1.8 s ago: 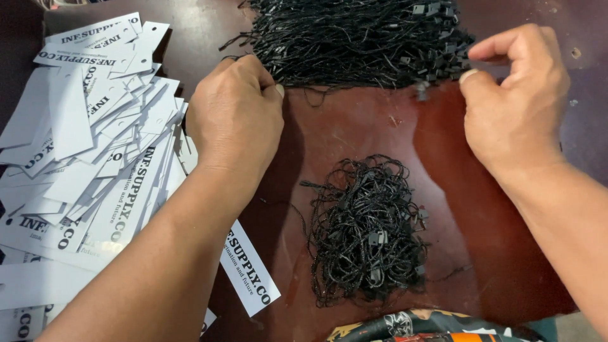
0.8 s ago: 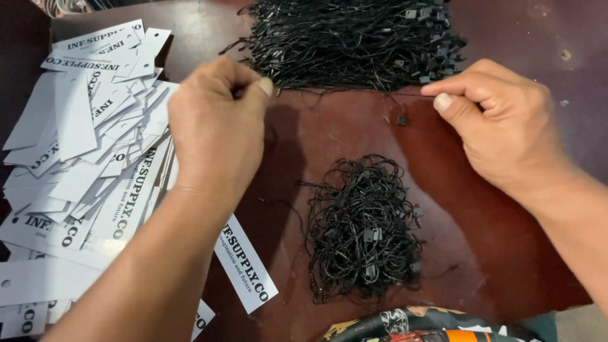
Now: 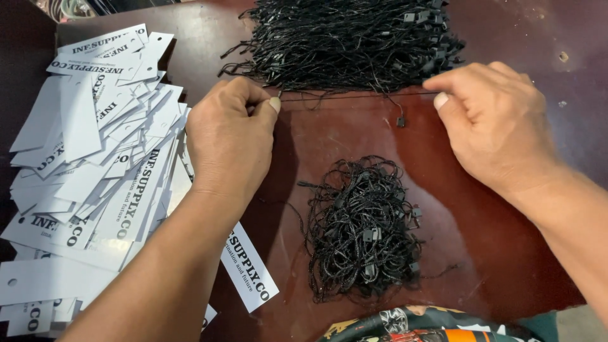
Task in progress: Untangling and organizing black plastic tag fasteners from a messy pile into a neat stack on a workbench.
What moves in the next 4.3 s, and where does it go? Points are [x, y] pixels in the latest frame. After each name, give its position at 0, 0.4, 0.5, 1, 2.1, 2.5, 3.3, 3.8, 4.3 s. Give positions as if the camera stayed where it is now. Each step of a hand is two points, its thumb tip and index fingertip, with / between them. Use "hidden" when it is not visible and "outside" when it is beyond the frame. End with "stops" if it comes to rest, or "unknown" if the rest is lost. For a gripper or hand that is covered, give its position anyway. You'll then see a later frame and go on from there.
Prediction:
black string tag fastener: [353, 96] [356, 91] [365, 93] [381, 128] [376, 121] [353, 118] [362, 102] [361, 92] [363, 88]
left hand: [270, 101]/[269, 116] [276, 97]/[275, 111] [296, 102]/[296, 113] [351, 144]/[334, 159] [311, 132]/[307, 148] [272, 122]/[276, 140] [277, 105]/[277, 118] [271, 89]/[272, 101] [275, 82]/[271, 91]
right hand: [447, 95]/[434, 88] [449, 90]/[439, 85] [449, 94]/[442, 73] [402, 136]/[399, 120] [459, 97]/[450, 93] [438, 112]/[425, 101] [453, 89]/[448, 81] [447, 82]/[450, 78] [447, 77]/[454, 75]

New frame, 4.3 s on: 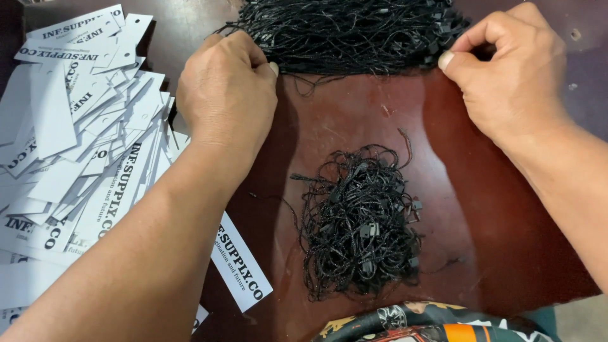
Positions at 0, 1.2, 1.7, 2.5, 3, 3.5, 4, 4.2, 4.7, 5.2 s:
black string tag fastener: hidden [412, 190] [449, 190] [430, 184] [410, 157] [431, 163] [421, 173] [424, 179] [406, 160] [374, 116]
left hand: [265, 66]/[261, 76] [382, 190]/[374, 185] [448, 212]/[427, 202] [425, 194]/[414, 204] [405, 183]/[414, 186] [424, 191]/[427, 205] [416, 206]/[423, 181] [420, 214]/[430, 193] [425, 239]/[433, 201] [317, 164]/[338, 166]
right hand: [449, 59]/[457, 55] [445, 191]/[436, 181] [458, 188]/[460, 177] [474, 158]/[467, 157] [446, 120]/[434, 126] [450, 117]/[436, 125] [453, 117]/[440, 124] [452, 114]/[439, 123] [452, 113]/[439, 123] [464, 96]/[451, 102]

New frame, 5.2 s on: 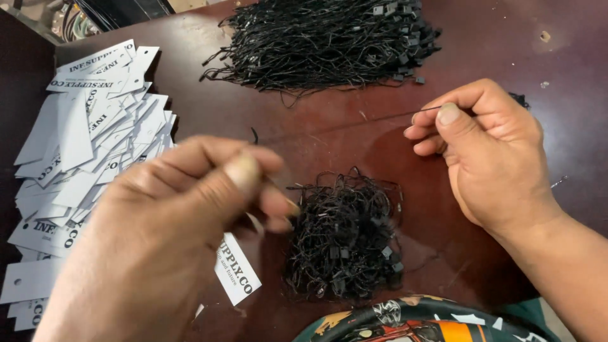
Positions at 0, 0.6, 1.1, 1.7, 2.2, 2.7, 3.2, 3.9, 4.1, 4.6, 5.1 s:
black string tag fastener: [347, 125] [324, 83] [323, 79] [320, 79] hidden hidden hidden hidden hidden hidden hidden
black string tag fastener: hidden hidden hidden hidden hidden [401, 217] [389, 186] [376, 154] [410, 188] [390, 151] [414, 172]
left hand: [293, 170]/[313, 171] [225, 94]/[224, 102] [241, 83]/[237, 97] [228, 85]/[234, 92] [338, 195]/[351, 189] [372, 207]/[351, 194] [400, 204]/[387, 160] [353, 202]/[389, 161] [391, 217]/[418, 206] [398, 227]/[417, 161] [411, 223]/[415, 177]
right hand: [432, 103]/[420, 110] [426, 61]/[419, 69] [412, 62]/[416, 66] [415, 61]/[414, 62] [381, 256]/[384, 247] [416, 215]/[413, 207] [397, 172]/[398, 153] [426, 120]/[430, 130] [434, 122]/[438, 130] [427, 128]/[429, 133] [450, 122]/[455, 126]

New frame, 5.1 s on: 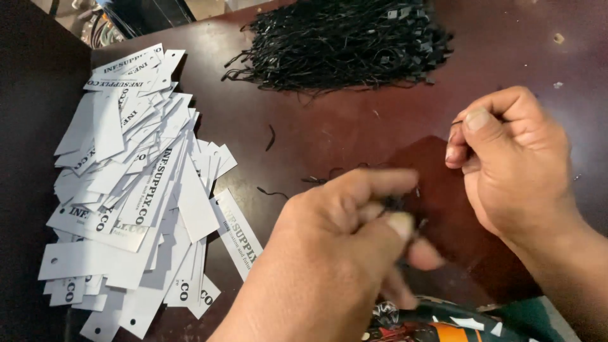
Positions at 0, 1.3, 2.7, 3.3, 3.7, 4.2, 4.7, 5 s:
black string tag fastener: [427, 161] [348, 113] [347, 67] [349, 65] hidden hidden hidden hidden
left hand: [425, 204]/[429, 165] [252, 140]/[262, 142] [261, 79]/[262, 87] [256, 79]/[260, 75] [275, 104]/[284, 84] [383, 197]/[384, 183] [377, 194]/[382, 183] [388, 183]/[383, 173]
right hand: [464, 115]/[469, 119] [439, 90]/[445, 78] [434, 45]/[440, 39] [443, 37]/[446, 35] [411, 179]/[403, 168] [428, 194]/[422, 185] [440, 182]/[424, 175] [434, 187]/[434, 180]

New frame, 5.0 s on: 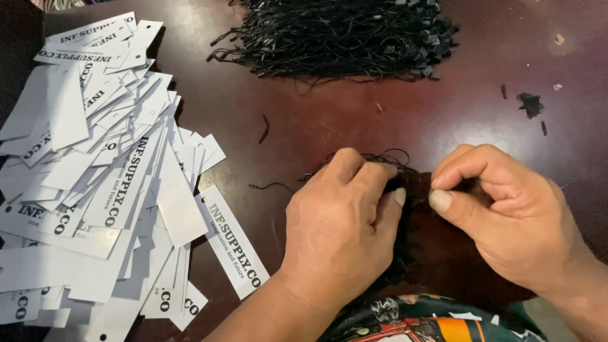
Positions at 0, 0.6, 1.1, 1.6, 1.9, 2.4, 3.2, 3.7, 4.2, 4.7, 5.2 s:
black string tag fastener: [420, 192] [434, 181] [417, 200] [431, 185] [424, 159] [435, 142] [419, 145] [414, 159] [413, 170] stops
left hand: [396, 190]/[391, 178] [392, 193]/[390, 188] [388, 193]/[387, 189] [426, 208]/[428, 148] [415, 177]/[406, 192] [417, 127]/[407, 173] [411, 156]/[424, 165] [402, 174]/[429, 166] [405, 195]/[412, 203] [405, 195]/[413, 205] [417, 196]/[422, 205]
right hand: [440, 194]/[440, 187] [463, 178]/[463, 159] [438, 207]/[442, 197] [445, 189]/[443, 174] [456, 135]/[445, 143] [449, 130]/[449, 135] [441, 137]/[429, 137] [431, 143]/[419, 139] [426, 148]/[426, 134] [420, 156]/[416, 143] [429, 151]/[425, 148]

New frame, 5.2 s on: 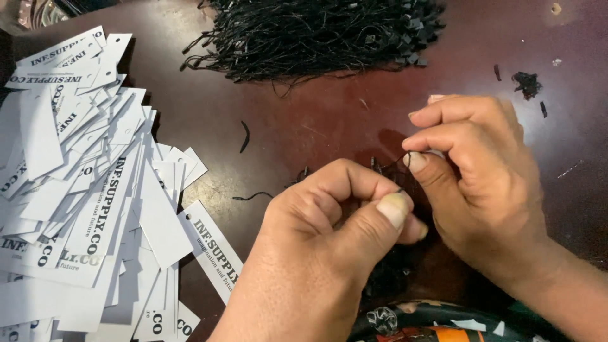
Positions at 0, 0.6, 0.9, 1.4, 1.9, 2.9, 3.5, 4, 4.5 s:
black string tag fastener: [403, 171] [418, 177] [426, 187] [375, 145] [361, 138] outside outside [332, 10] hidden
left hand: [404, 201]/[410, 211] [415, 216]/[430, 197] [434, 232]/[442, 220] [370, 181]/[395, 181] [274, 173]/[295, 166] [217, 42]/[223, 58] [224, 13]/[236, 26] [225, 37]/[236, 49] [211, 39]/[223, 38]
right hand: [418, 147]/[414, 143] [424, 140]/[417, 137] [428, 138]/[420, 136] [434, 134]/[431, 130] [453, 98]/[455, 85] outside outside outside outside

